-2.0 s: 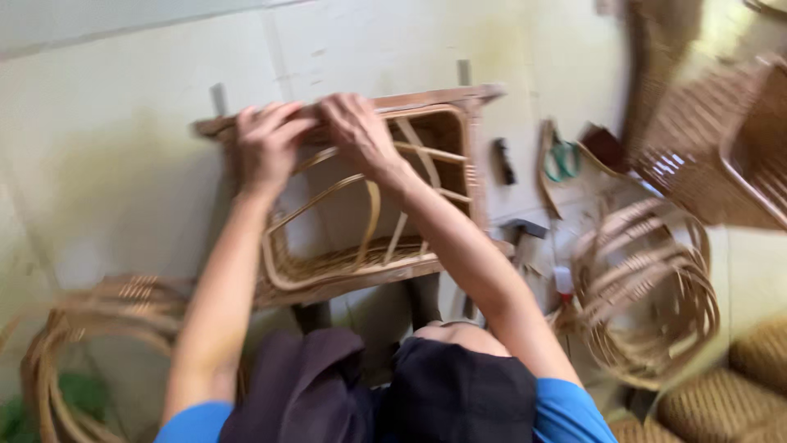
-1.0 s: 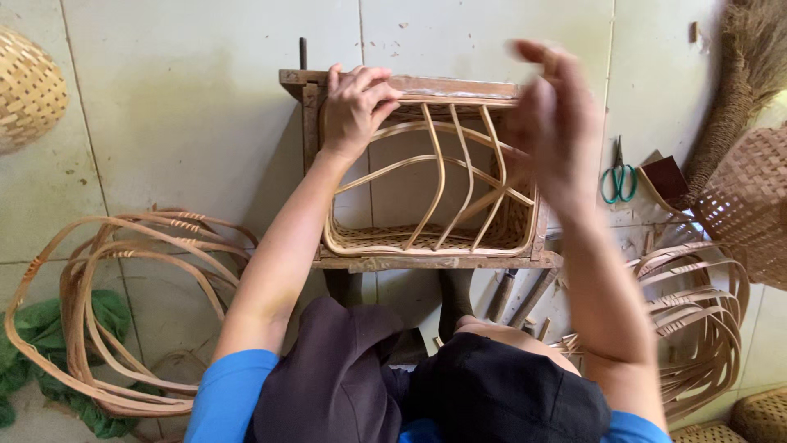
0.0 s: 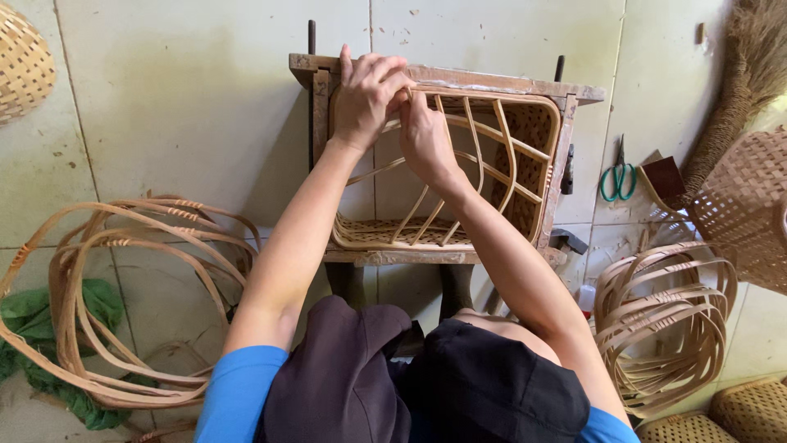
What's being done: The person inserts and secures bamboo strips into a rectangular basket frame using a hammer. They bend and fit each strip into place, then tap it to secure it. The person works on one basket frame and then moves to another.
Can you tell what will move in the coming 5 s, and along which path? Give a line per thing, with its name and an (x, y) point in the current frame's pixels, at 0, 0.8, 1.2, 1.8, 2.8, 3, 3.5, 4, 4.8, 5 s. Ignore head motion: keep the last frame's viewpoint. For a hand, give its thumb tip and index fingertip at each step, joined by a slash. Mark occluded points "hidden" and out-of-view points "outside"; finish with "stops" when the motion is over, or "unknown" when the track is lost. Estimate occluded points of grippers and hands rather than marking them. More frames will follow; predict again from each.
hammer with wooden handle: (559, 249) (559, 249) (559, 249) (604, 261) (525, 132) (541, 129) (500, 123) (615, 151) (571, 282) (558, 293)
left hand: (406, 89)/(409, 83) (411, 90)/(408, 84) (350, 99)/(361, 93) (335, 77)/(354, 81) (389, 78)/(399, 82) (388, 83)/(397, 87) (382, 79)/(396, 82) (380, 86)/(394, 86) (318, 226)/(298, 194) (318, 223)/(295, 193)
right hand: (406, 104)/(407, 106) (412, 118)/(418, 101) (577, 223)/(586, 210) (569, 246)/(574, 242) (512, 157)/(524, 117) (510, 157)/(524, 115) (484, 152)/(493, 111) (574, 174)/(599, 141) (546, 291)/(562, 270) (533, 302)/(544, 279)

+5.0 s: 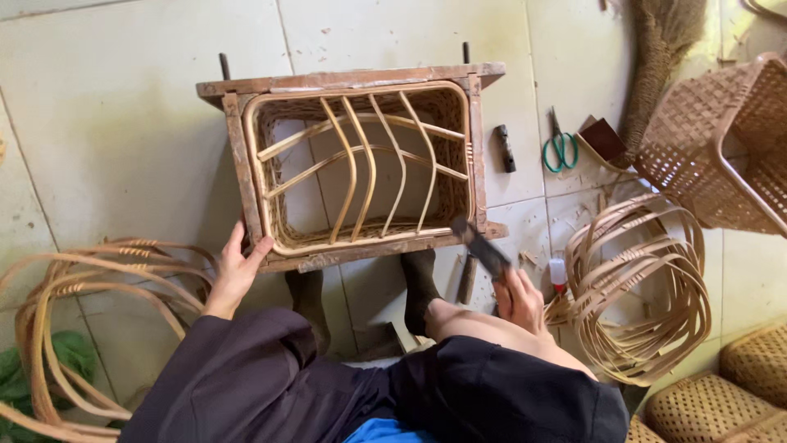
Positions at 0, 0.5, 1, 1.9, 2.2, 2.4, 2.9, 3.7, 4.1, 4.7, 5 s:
hammer with wooden handle: (488, 256) (428, 252) (384, 259) (273, 120) (284, 91) (299, 87) (430, 57) (484, 77) (527, 143) (502, 162) (502, 162)
short pale bamboo strip: (403, 166) (403, 166) (403, 166) (403, 166) (403, 166) (403, 166) (403, 166) (403, 166) (403, 166) (403, 166) (395, 153)
left hand: (272, 238)/(250, 215) (276, 231)/(252, 205) (278, 228)/(259, 205) (286, 220)/(263, 200) (286, 219)/(262, 195) (286, 217)/(260, 194) (285, 221)/(259, 200) (265, 203)/(227, 173) (298, 115)/(281, 63) (301, 107)/(282, 72) (299, 107)/(281, 71)
right hand: (494, 280)/(499, 254) (453, 273)/(442, 242) (416, 266)/(391, 241) (325, 143)/(303, 112) (341, 118)/(324, 80) (359, 114)/(342, 76) (459, 110)/(465, 76) (489, 125)/(500, 100) (518, 158)/(529, 157) (520, 141)/(534, 128) (386, 125)/(384, 110)

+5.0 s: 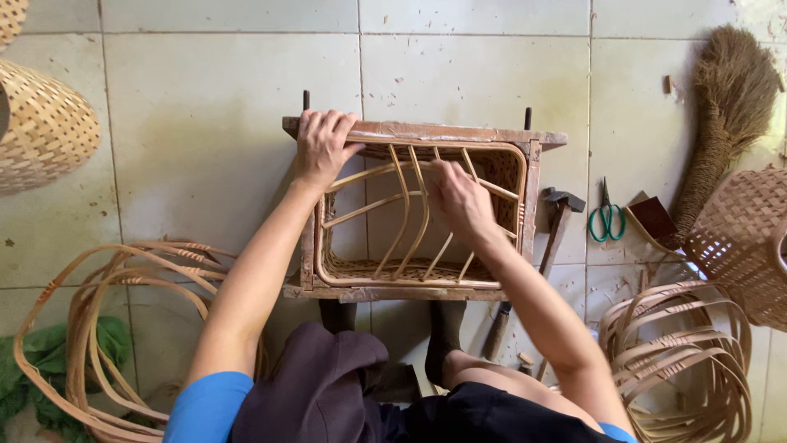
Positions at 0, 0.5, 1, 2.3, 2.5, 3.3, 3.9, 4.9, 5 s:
short thin bamboo strip: (475, 182) (475, 182) (475, 182) (483, 224) (482, 223) (552, 249) stops
short pale bamboo strip: (453, 212) (458, 211) (441, 255) (522, 203) (517, 201) hidden hidden hidden hidden
short bent bamboo strip: (425, 209) (425, 209) (421, 216) (522, 203) (517, 201) (594, 282) stops
short bent bamboo strip: (407, 208) (407, 208) (407, 208) (522, 203) (517, 201) (607, 272) stops
left hand: (361, 148)/(352, 116) (364, 150)/(367, 119) (362, 152)/(364, 123) (359, 150)/(358, 116) (358, 149)/(359, 117) (358, 152)/(353, 112) (332, 125)/(334, 118) (333, 154)/(335, 146) (336, 154)/(338, 145)
right hand: (442, 179)/(442, 165) (446, 170)/(447, 169) (418, 191)/(425, 185) (472, 168)/(484, 162) (470, 168)/(474, 163) (442, 169)/(429, 168) (420, 168)/(410, 180) (415, 178)/(405, 193) (414, 178)/(404, 192)

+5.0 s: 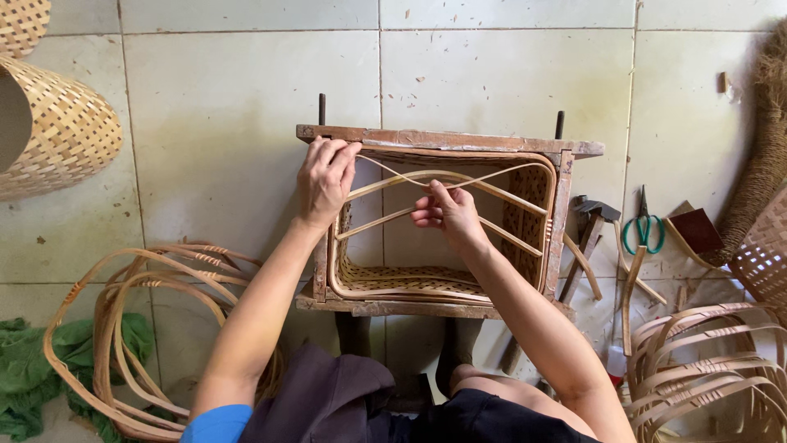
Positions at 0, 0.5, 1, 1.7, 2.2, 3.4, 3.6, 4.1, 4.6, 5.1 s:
short thin bamboo strip: (585, 265) (585, 265) (585, 265) (579, 262) (581, 259) (530, 261) (530, 260) (519, 257) (515, 255) (515, 268)
bamboo inner rim hoop: (441, 225) (444, 230) (439, 225) (434, 227) (422, 229) (421, 231) (420, 230) (427, 231) (424, 229) (420, 229)
left hand: (354, 155)/(356, 147) (348, 155)/(359, 145) (355, 147)/(362, 144) (456, 301)/(458, 294) (450, 327)/(459, 295) (451, 329)/(457, 303) (450, 327)/(455, 302) (467, 176)/(467, 160) (464, 163)/(459, 150) (463, 164)/(458, 155)
right hand: (436, 182)/(425, 195) (439, 179)/(427, 188) (450, 158)/(429, 171) (562, 266)/(571, 257) (570, 241)/(571, 235) (534, 175)/(528, 174) (529, 173)/(523, 172) (498, 172)/(503, 182) (498, 181)/(500, 181) (488, 180)/(490, 178)

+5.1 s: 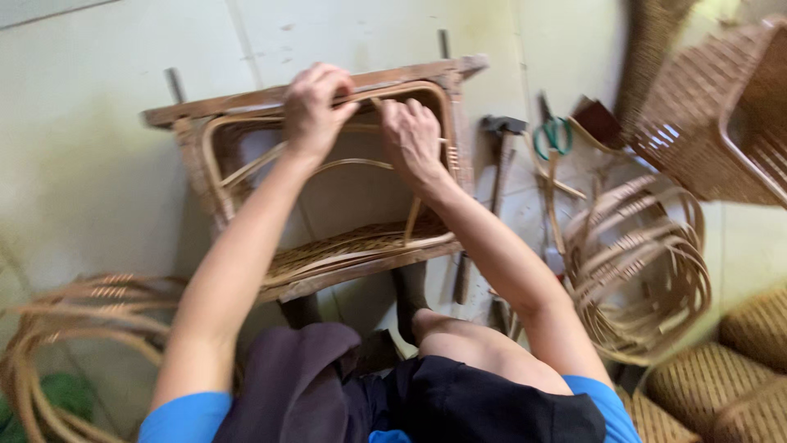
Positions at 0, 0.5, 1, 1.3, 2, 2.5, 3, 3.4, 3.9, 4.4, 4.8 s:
short thin bamboo strip: (414, 191) (412, 156) stops
short bent bamboo strip: (551, 201) (543, 139) (543, 112) (394, 180) (390, 176) (383, 184) (374, 164) stops
short bent bamboo strip: (562, 186) (562, 186) (562, 186) (562, 186) (562, 186) (562, 186) (539, 113) (542, 59) (354, 188) (360, 186) (364, 184)
left hand: (355, 104)/(346, 94) (362, 280)/(355, 250) (360, 279)/(358, 251) (362, 276)/(358, 254) (335, 107)/(331, 91) (333, 103)/(327, 99) (296, 123)/(292, 113) (299, 116)/(293, 107) (307, 105)/(302, 92) (304, 99)/(303, 91) (304, 99)/(300, 92)
right hand: (388, 115)/(389, 112) (524, 124)/(535, 114) (552, 72)/(538, 71) (400, 86)/(384, 98) (372, 116)/(375, 118) (358, 122)/(360, 118) (514, 73)/(523, 61) (540, 37)/(535, 21) (337, 95)/(335, 99) (335, 103)/(336, 109) (338, 120)/(340, 121)

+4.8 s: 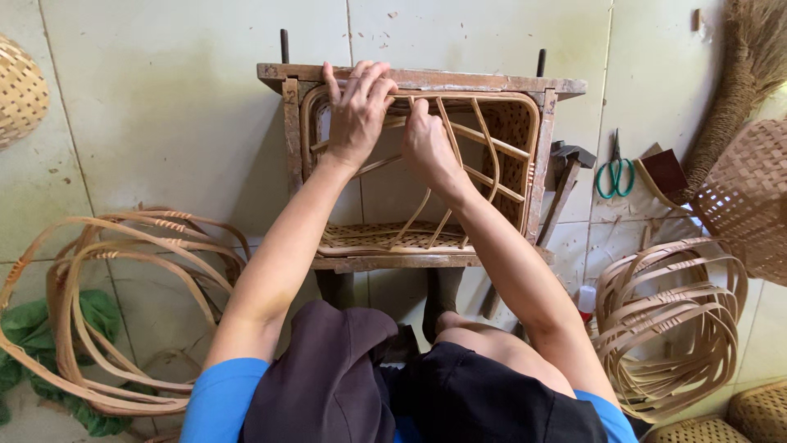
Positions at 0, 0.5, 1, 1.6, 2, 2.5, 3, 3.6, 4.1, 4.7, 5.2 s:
hammer with wooden handle: (562, 192) (562, 192) (562, 192) (562, 192) (562, 192) (562, 192) (562, 192) (562, 192) (567, 217) (545, 157) (401, 115)
curved bamboo strip: (658, 192) (658, 192) (658, 192) (651, 196) (672, 177) (414, 182) (404, 182) (404, 178) (394, 185) stops
left hand: (390, 94)/(389, 87) (393, 89)/(390, 91) (350, 110)/(352, 110) (335, 115)/(327, 116) (349, 108)/(345, 105) (373, 89)/(365, 89) (379, 86)/(371, 84) (377, 86)/(374, 84) (318, 104)/(331, 104) (311, 96)/(321, 98) (341, 90)/(349, 91)
right hand: (416, 120)/(417, 122) (413, 121)/(415, 121) (556, 111)/(551, 98) (630, 177)/(640, 165) (659, 144)/(658, 144) (424, 86)/(409, 90) (394, 97)/(391, 104) (386, 111)/(390, 103) (558, 198)/(569, 180) (531, 199)/(534, 187) (429, 163)/(432, 120)

